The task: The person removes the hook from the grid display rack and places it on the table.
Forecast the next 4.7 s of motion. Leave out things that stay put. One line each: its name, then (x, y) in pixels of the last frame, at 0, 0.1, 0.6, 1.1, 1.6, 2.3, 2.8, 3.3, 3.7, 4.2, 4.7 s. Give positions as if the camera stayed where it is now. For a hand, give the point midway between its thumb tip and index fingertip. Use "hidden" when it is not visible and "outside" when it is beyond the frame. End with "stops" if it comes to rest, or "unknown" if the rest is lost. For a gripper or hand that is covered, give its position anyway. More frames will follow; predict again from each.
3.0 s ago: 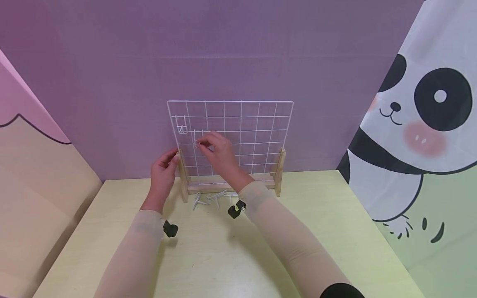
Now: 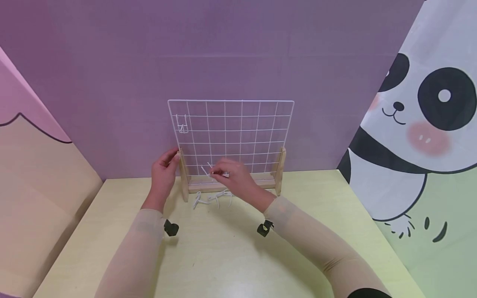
white wire hook: (209, 172) (209, 174) (205, 183) (206, 193) (204, 196) (202, 201) stops
right hand: (206, 175) (206, 177) (202, 187) (202, 194) (203, 197) (201, 203) stops

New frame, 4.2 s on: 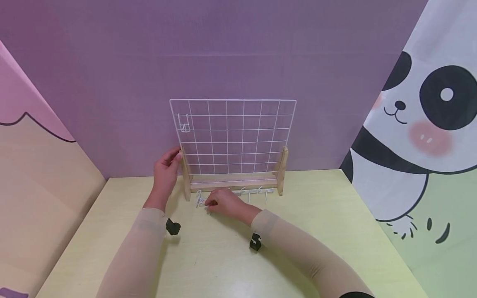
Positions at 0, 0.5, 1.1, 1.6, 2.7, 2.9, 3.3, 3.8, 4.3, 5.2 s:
right hand: (201, 206) (199, 204) (197, 189) (189, 164) (177, 131) (175, 130) (174, 131) (173, 131) (174, 127) (176, 126)

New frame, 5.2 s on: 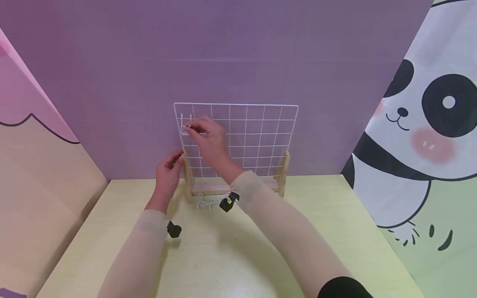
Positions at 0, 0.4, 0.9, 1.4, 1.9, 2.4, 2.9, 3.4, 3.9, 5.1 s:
white wire hook: (186, 127) (193, 139) (202, 155) (211, 169) (219, 176) (228, 182) (237, 186) (239, 194) (238, 200) (239, 203)
right hand: (180, 129) (188, 141) (197, 157) (208, 172) (217, 179) (226, 183) (235, 187) (236, 195) (236, 199) (236, 203)

